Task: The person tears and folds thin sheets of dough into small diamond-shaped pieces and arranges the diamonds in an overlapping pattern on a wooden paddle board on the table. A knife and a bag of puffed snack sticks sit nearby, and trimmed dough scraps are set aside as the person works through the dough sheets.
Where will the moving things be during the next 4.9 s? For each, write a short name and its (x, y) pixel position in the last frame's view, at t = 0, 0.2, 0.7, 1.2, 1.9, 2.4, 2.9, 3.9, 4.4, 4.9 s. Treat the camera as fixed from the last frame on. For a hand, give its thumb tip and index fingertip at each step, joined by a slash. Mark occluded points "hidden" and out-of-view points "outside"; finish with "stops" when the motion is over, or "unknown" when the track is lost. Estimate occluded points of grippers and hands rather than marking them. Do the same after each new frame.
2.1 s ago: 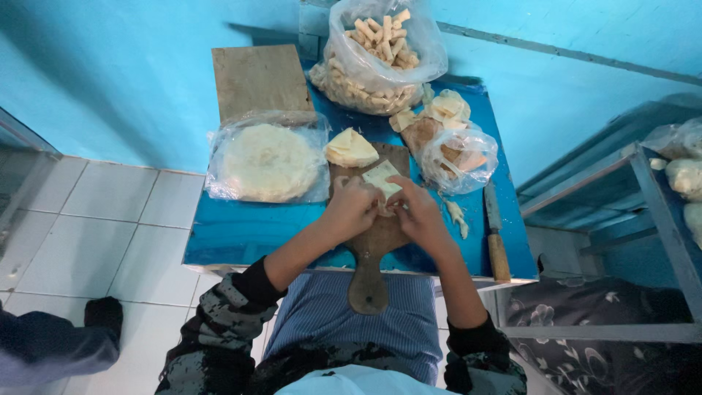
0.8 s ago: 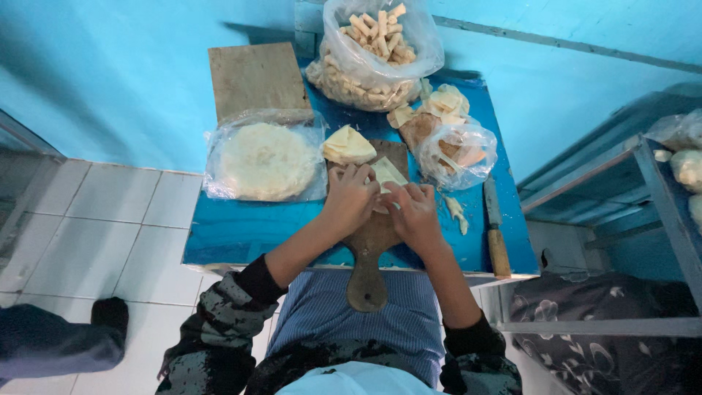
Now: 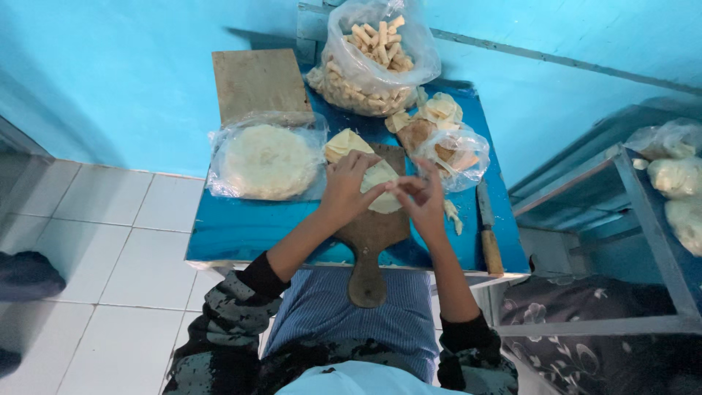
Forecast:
thin pale dough wrapper: (392, 187) (478, 173) hidden hidden hidden hidden hidden hidden hidden hidden
small pale plastic spoon: (444, 168) (444, 168) (444, 168) (448, 165) (468, 161) (459, 170) (399, 195) (466, 180) (443, 168) (443, 168)
left hand: (387, 187)/(378, 159) (385, 181)/(377, 160) (387, 186)/(379, 169) (378, 190)/(372, 175) (365, 205)/(353, 186) (366, 197)/(358, 191) (367, 189)/(362, 179) (374, 190)/(373, 185) (377, 201)/(375, 197) (380, 201)/(378, 192)
right hand: (395, 192)/(414, 161) (466, 173)/(503, 181) (466, 152)/(479, 147) (443, 167)/(455, 158) (466, 163)/(477, 153) (481, 168)/(496, 162) (425, 197)/(434, 189) (478, 191)/(497, 184) (405, 205)/(417, 185) (392, 200)/(408, 178)

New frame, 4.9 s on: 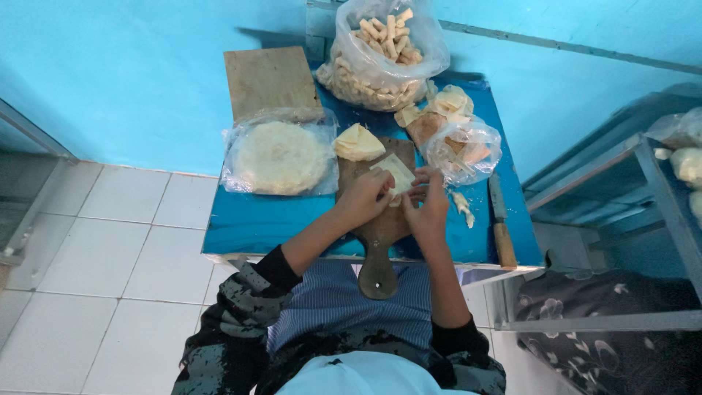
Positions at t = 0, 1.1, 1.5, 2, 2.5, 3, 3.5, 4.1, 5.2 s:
thin pale dough wrapper: (397, 188) (394, 186) (393, 183) (389, 184) (389, 180) (386, 176) (383, 169) hidden hidden
small pale plastic spoon: (455, 163) (455, 163) (455, 163) (455, 163) (455, 163) (455, 163) (455, 163) hidden (458, 142)
left hand: (391, 196)/(388, 187) (390, 193)/(389, 191) (388, 193)/(387, 191) (380, 192)/(383, 187) (380, 191)/(379, 187) (379, 190)/(381, 180) (381, 175)/(384, 161) (396, 170)/(383, 143) (397, 167)/(389, 150)
right hand: (403, 195)/(419, 172) (399, 192)/(405, 177) (400, 196)/(403, 178) (401, 193)/(399, 183) (395, 193)/(392, 167) (393, 190)/(390, 164) (389, 184)/(389, 156) (425, 165)/(454, 142) (465, 146)/(474, 138)

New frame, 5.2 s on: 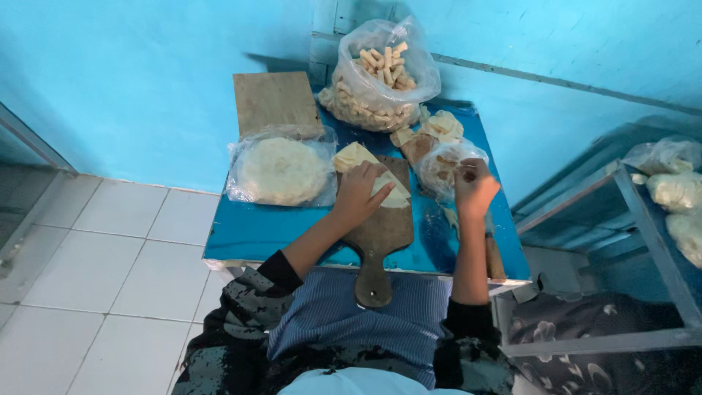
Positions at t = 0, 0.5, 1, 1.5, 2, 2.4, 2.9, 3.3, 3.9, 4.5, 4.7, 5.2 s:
small pale plastic spoon: (450, 163) (457, 176) (467, 179) (465, 179) (470, 184) (469, 179) (472, 177) (403, 187) (401, 188) (485, 174) (464, 177) (446, 180)
left hand: (392, 185)/(384, 169) (387, 188)/(378, 181) (373, 202)/(365, 190) (375, 198)/(371, 184) (372, 195)/(371, 182) (372, 194)/(371, 180) (370, 194)/(369, 180) (372, 190)/(369, 179) (373, 187)/(370, 180) (377, 191)/(379, 182) (377, 197)/(380, 187) (376, 199)/(378, 184)
right hand: (456, 167)/(464, 160) (461, 172)/(478, 146) (488, 174)/(511, 159) (484, 177)/(502, 159) (499, 180)/(519, 164) (494, 176)/(513, 163) (500, 179)/(522, 168) (428, 186)/(441, 165) (426, 190)/(434, 173) (508, 183)/(531, 173) (483, 176)/(503, 160) (400, 211)/(406, 190)

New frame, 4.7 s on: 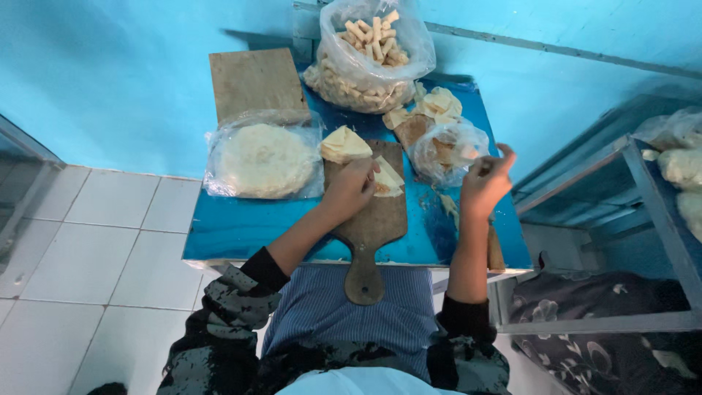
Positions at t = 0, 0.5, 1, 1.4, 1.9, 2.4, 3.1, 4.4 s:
thin pale dough wrapper: (386, 183) (384, 185) (386, 183) (382, 179) (383, 179) (383, 177) (380, 175) (379, 171)
small pale plastic spoon: (463, 159) (444, 164) stops
left hand: (372, 182)/(375, 172) (371, 185)/(373, 168) (376, 185)/(378, 174) (375, 187)/(378, 172) (373, 191)/(373, 186) (375, 194)/(375, 186) (369, 182)/(374, 176) (367, 178)/(370, 177)
right hand: (483, 158)/(505, 140) (396, 197)/(402, 174) (398, 187)/(403, 162) (389, 188)/(395, 161) (388, 200)/(387, 170) (388, 190)/(393, 160) (386, 182)/(391, 151) (387, 180)/(381, 163)

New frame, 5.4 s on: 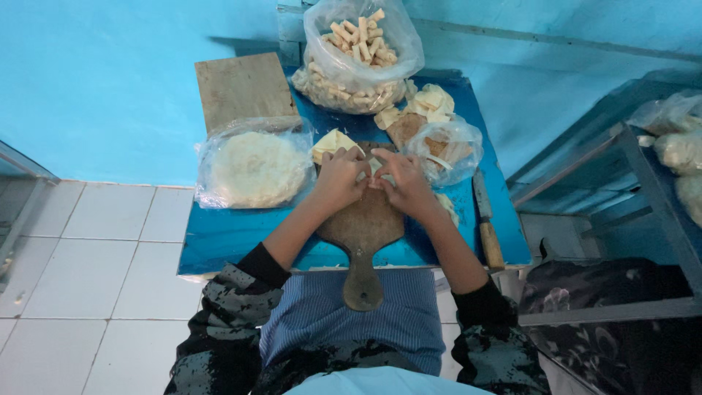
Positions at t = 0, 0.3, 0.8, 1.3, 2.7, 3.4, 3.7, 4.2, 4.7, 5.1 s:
thin pale dough wrapper: (374, 171) (374, 170) (372, 166) (380, 156) (383, 162) hidden hidden hidden hidden hidden
small pale plastic spoon: (440, 162) (440, 162) (440, 162) (440, 162) (440, 162) (443, 159) (444, 158) (448, 146) (448, 137) (448, 148)
left hand: (364, 183)/(364, 179) (365, 180)/(365, 176) (366, 171)/(367, 163) (374, 168)/(369, 138) (382, 166)/(377, 157) (380, 160)/(374, 153) (376, 180)/(364, 163) (370, 183)/(361, 165) (371, 173)/(362, 157) (365, 172)/(362, 159)
right hand: (379, 182)/(375, 151) (379, 180)/(374, 151) (379, 177)/(373, 153) (388, 163)/(408, 127) (391, 167)/(393, 157) (447, 110)/(464, 82) (443, 170)/(458, 150) (441, 155)/(449, 139) (446, 137)/(458, 124) (464, 134)/(479, 120)

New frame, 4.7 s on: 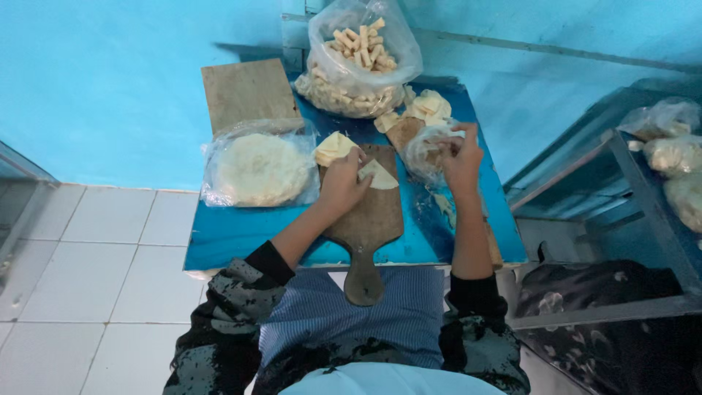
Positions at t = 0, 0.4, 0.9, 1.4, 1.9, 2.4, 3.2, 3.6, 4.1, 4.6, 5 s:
small pale plastic spoon: (445, 142) (445, 153) (446, 144) (461, 152) (395, 163) (393, 166) (395, 165) (397, 165) (461, 156) (436, 160) (436, 160)
left hand: (370, 176)/(361, 161) (365, 175)/(362, 162) (358, 175)/(359, 160) (360, 175)/(361, 160) (367, 170)/(369, 156) (365, 169)/(365, 157) (366, 170)/(365, 158) (368, 170)/(369, 160) (370, 177)/(374, 165) (373, 179)/(373, 176) (374, 178)/(374, 177)
right hand: (443, 142)/(455, 128) (461, 139)/(475, 125) (459, 135)/(464, 119) (485, 140)/(501, 127) (421, 151)/(432, 137) (414, 158)/(421, 146) (418, 161)/(423, 152) (422, 157)/(431, 144) (486, 146)/(503, 126) (399, 182)/(402, 162) (401, 177)/(407, 160)

